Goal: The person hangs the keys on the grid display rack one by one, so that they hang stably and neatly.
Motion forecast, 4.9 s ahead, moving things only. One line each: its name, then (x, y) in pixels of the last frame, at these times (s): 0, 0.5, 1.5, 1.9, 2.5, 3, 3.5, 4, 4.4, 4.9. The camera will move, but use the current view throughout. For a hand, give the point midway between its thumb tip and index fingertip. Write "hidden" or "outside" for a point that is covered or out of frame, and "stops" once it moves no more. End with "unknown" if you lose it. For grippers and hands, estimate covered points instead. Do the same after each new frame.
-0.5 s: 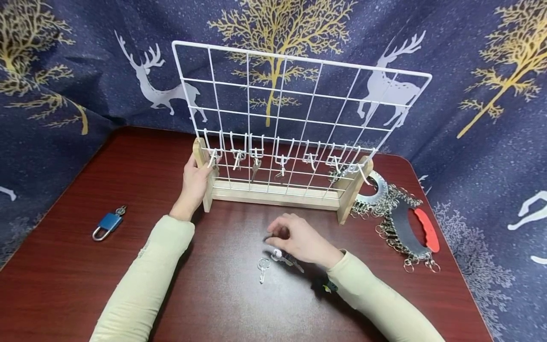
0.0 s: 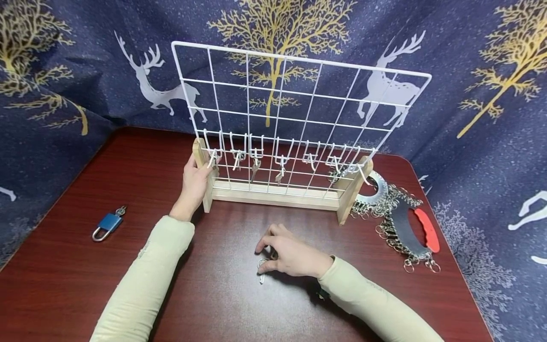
silver key with large ring: (262, 275) (261, 273) (264, 272) (265, 273) (267, 269) (267, 270) (262, 259) (262, 247) (265, 241) (278, 234)
right hand: (256, 264) (260, 266) (261, 264) (262, 264) (262, 264) (261, 262) (263, 256) (264, 243) (267, 238) (275, 227)

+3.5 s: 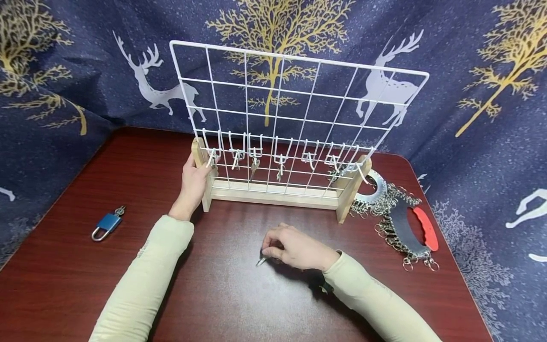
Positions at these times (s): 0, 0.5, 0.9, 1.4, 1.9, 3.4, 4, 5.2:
silver key with large ring: (262, 258) (261, 247) (264, 240) (277, 233) (284, 217) (309, 182) (309, 179) (308, 170)
right hand: (262, 255) (263, 242) (266, 237) (274, 227) (287, 213) (318, 174) (318, 173) (277, 236)

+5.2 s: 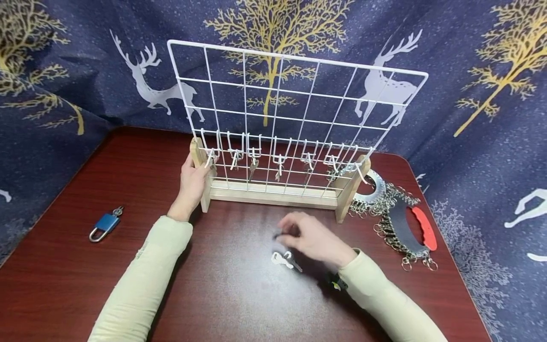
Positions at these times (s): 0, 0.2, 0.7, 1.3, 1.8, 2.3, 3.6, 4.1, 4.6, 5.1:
small silver key: (279, 259) (279, 259) (276, 257) (280, 265) (280, 262) (276, 256) (290, 225) (306, 199) (325, 188) (330, 185)
right hand: (276, 236) (271, 256) (272, 259) (270, 258) (274, 261) (273, 256) (291, 218) (311, 194) (333, 178) (340, 175)

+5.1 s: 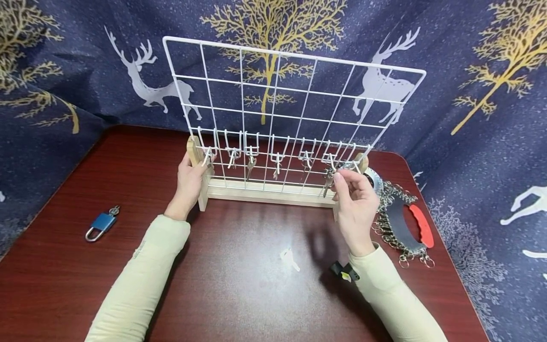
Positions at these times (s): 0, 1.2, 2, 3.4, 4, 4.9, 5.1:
small silver key: (328, 183) (327, 178) (329, 171) stops
small silver key: (290, 259) (290, 259) (290, 259) (290, 259) (287, 254) (296, 221) (311, 216)
right hand: (338, 173) (336, 172) (309, 198) (287, 253) (283, 246) (299, 220) (314, 210)

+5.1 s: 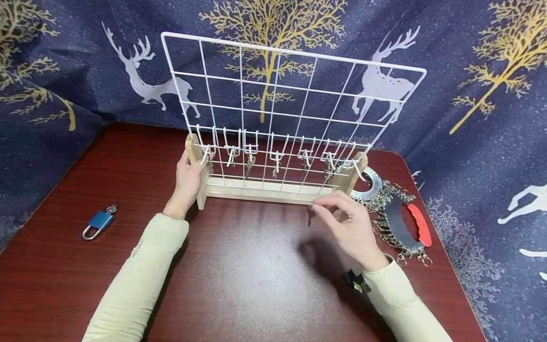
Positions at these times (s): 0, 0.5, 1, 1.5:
small silver key: (310, 215) (347, 198) (361, 188) (361, 185)
right hand: (314, 208) (355, 188) (369, 182) (368, 179)

